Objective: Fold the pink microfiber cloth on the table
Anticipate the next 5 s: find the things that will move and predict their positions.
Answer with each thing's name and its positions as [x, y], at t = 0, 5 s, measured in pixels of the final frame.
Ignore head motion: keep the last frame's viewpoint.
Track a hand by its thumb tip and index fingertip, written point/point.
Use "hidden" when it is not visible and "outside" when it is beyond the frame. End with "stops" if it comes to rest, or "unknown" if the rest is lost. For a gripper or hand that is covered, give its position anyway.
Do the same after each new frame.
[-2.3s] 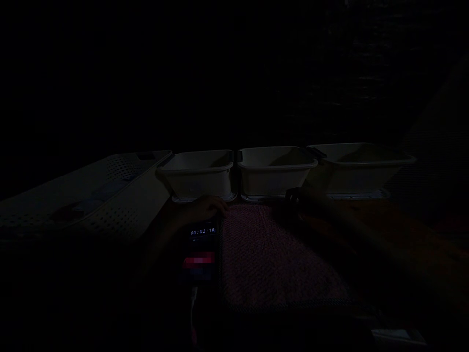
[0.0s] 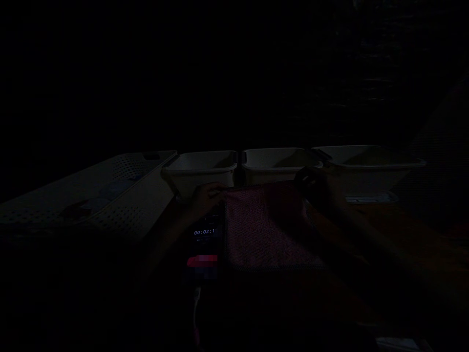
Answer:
left hand: [226, 193]/[227, 190] [236, 225]/[240, 217]

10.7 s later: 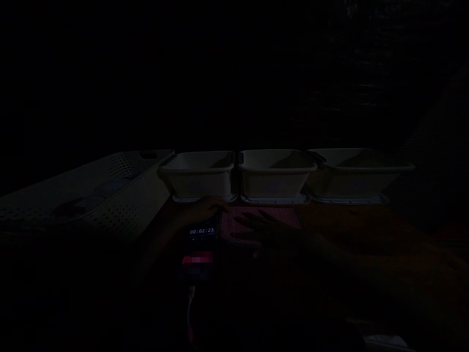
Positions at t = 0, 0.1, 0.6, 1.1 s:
right hand: [255, 257]/[235, 236] [253, 258]/[233, 236] [256, 264]/[234, 243] [257, 237]/[241, 225]

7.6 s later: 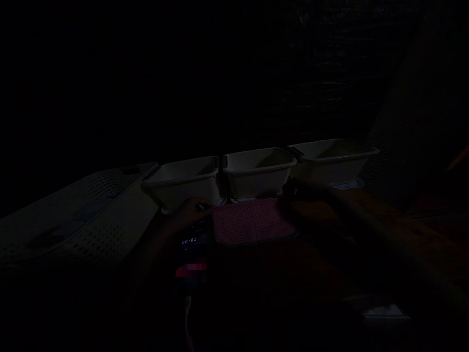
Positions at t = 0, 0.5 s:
pink microfiber cloth: [254, 222] [249, 213]
right hand: [289, 199]/[287, 201] [283, 195]/[278, 192]

